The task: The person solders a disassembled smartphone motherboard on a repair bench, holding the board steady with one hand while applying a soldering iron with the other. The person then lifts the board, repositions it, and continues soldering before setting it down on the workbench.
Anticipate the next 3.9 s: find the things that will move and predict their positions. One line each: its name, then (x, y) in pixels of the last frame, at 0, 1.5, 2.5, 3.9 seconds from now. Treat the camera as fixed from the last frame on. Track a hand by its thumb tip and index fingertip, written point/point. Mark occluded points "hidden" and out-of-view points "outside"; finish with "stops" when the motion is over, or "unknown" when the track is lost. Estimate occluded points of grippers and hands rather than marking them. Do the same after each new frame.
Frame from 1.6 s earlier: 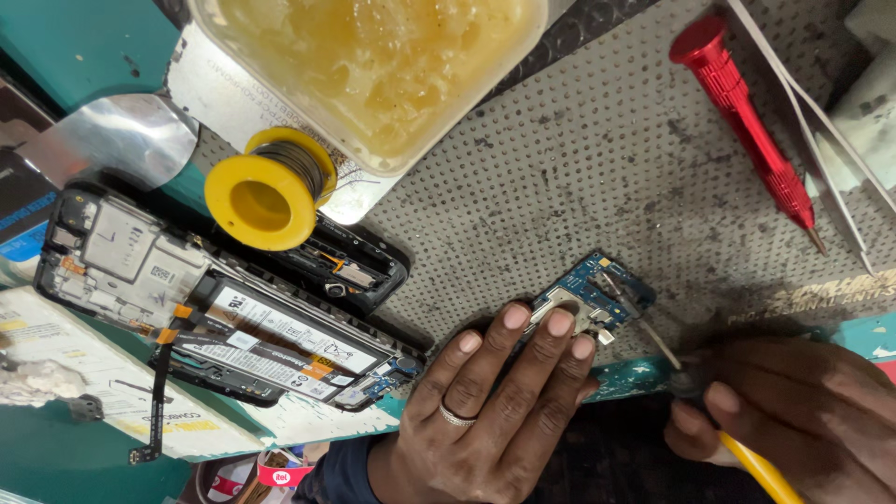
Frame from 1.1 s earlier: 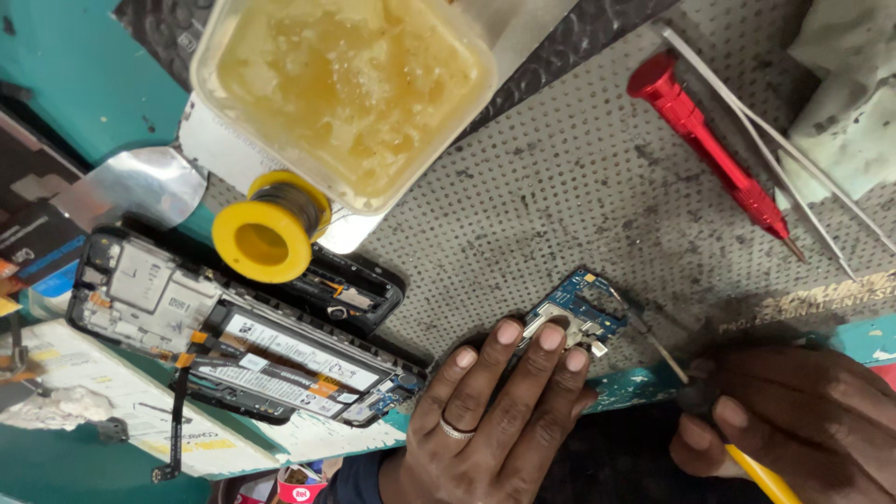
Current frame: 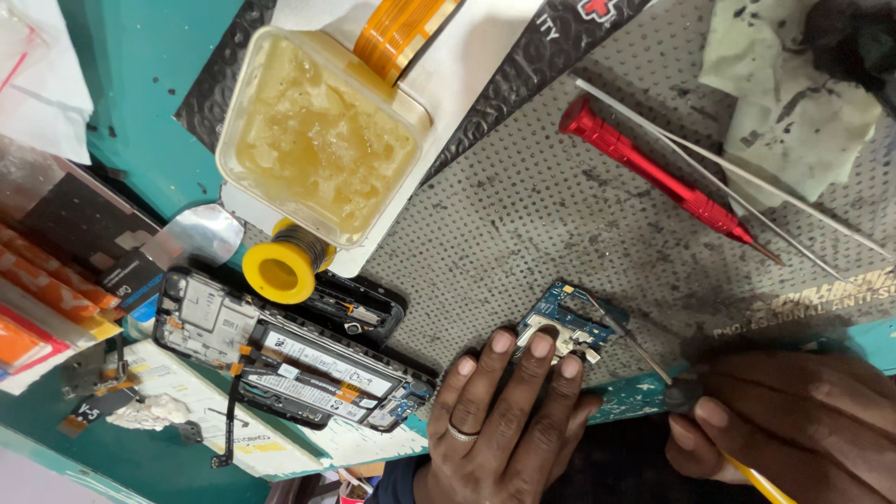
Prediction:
yellow-handled soldering iron: (682, 395) (664, 394) (661, 390) (660, 385)
blue smartphone motherboard: (567, 323) (554, 324) (553, 319) (549, 315)
left hand: (593, 394)/(570, 354) (574, 392)/(555, 352) (571, 386)/(553, 346) (562, 385)/(549, 344)
right hand: (672, 419)/(701, 403) (650, 409)/(686, 403) (652, 420)/(683, 398) (647, 412)/(682, 393)

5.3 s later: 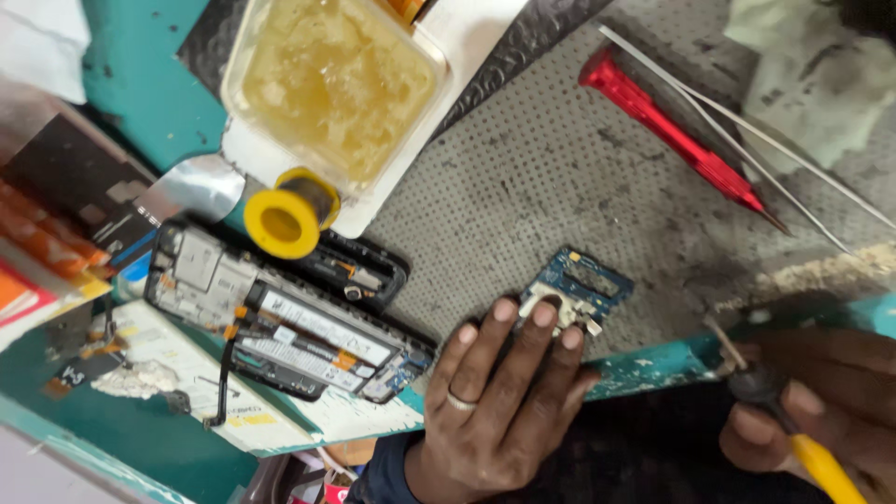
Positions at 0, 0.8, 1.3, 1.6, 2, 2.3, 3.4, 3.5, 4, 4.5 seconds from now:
yellow-handled soldering iron: (756, 388) outside outside (877, 406) (797, 424) (762, 407) (740, 382) stops
blue smartphone motherboard: (573, 293) (643, 471) (656, 500) (636, 489) (624, 369) (616, 322) (619, 280) stops
left hand: (588, 367)/(572, 328) (630, 482)/(600, 493) (571, 478)/(663, 480) (564, 471)/(625, 441) (570, 396)/(595, 348) (557, 383)/(578, 310) (571, 354)/(587, 290) stops
right hand: (713, 404)/(752, 379) outside outside (887, 447)/outside (770, 428)/(823, 427) (744, 398)/(768, 406) (730, 395)/(763, 395) (733, 395)/(764, 395) (729, 400)/(764, 398) (723, 399)/(758, 395)

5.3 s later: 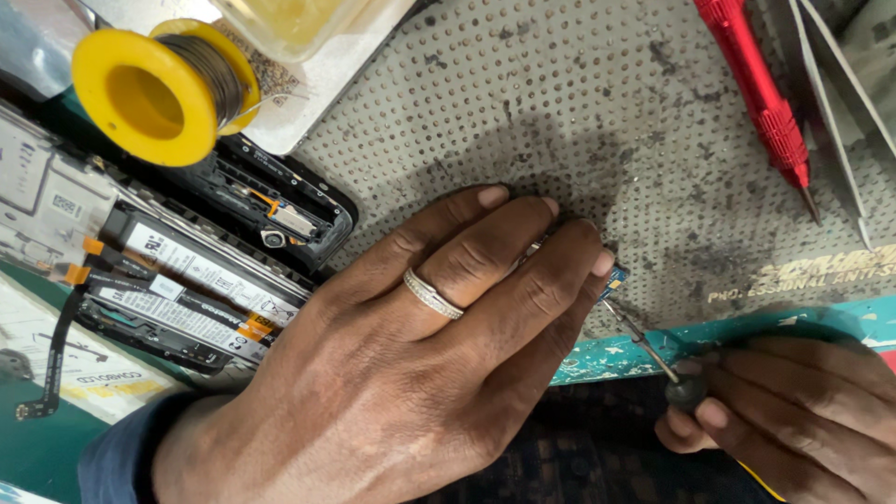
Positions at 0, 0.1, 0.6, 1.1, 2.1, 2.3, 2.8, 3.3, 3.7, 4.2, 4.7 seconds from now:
right hand: (677, 400)/(717, 407) (676, 401)/(714, 406) (675, 402)/(712, 405) (675, 412)/(717, 410) (670, 420)/(710, 415) (673, 410)/(718, 412) (668, 411)/(707, 411) (670, 413)/(708, 409) (671, 402)/(711, 406) stops

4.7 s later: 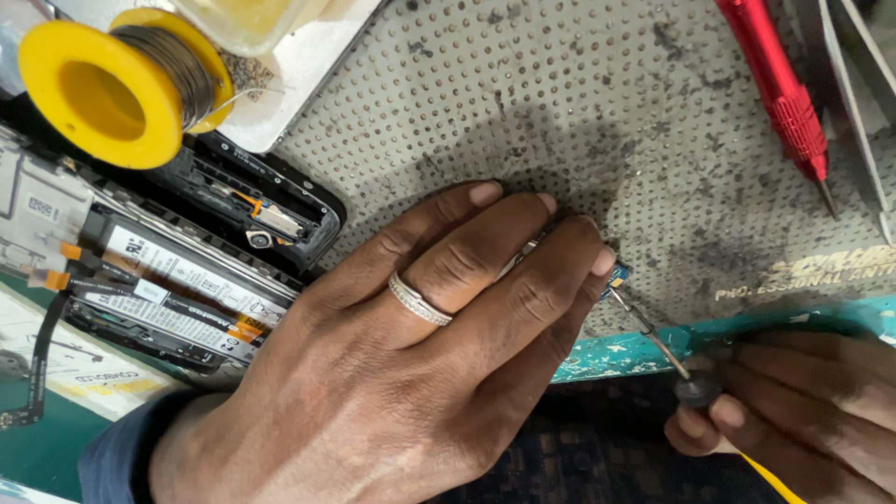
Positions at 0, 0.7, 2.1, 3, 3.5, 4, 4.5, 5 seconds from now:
right hand: (675, 400)/(722, 403) (679, 407)/(709, 406) (685, 405)/(719, 403) (691, 409)/(726, 411) (693, 408)/(727, 408) (680, 415)/(724, 412) (686, 406)/(723, 404) (686, 409)/(723, 411)

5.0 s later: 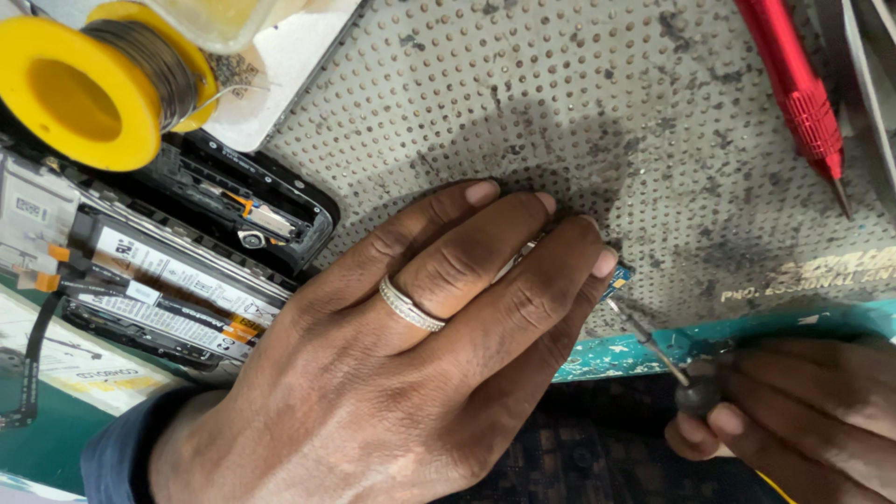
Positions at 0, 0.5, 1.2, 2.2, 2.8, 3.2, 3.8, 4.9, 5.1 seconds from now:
right hand: (688, 408)/(726, 411) (692, 413)/(722, 418) (690, 412)/(727, 409) (704, 418)/(732, 417) (688, 408)/(724, 407) (696, 413)/(726, 413) (689, 405)/(733, 412) (693, 412)/(727, 413) (692, 418)/(723, 421)

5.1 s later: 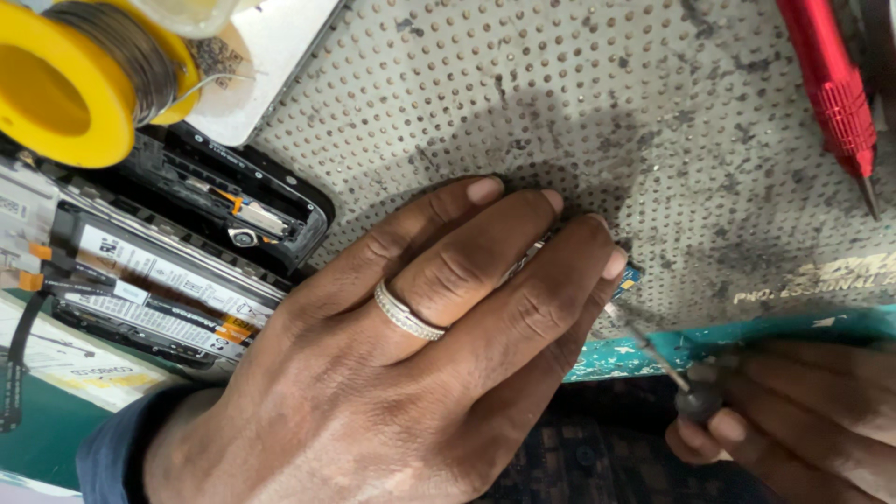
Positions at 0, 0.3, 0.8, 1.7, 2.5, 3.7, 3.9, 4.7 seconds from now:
yellow-handled soldering iron: (699, 402) (811, 456) (807, 413) (846, 464) outside (450, 481) (456, 476) (451, 482)
blue smartphone motherboard: (630, 277) (623, 276) (582, 287) (511, 271) stops
left hand: (552, 374)/(577, 282) (550, 368)/(584, 281) (516, 372)/(566, 295) unknown
right hand: (698, 418)/(729, 422) (778, 426)/(793, 411) (783, 407)/(801, 383) (832, 480)/outside outside outside outside outside

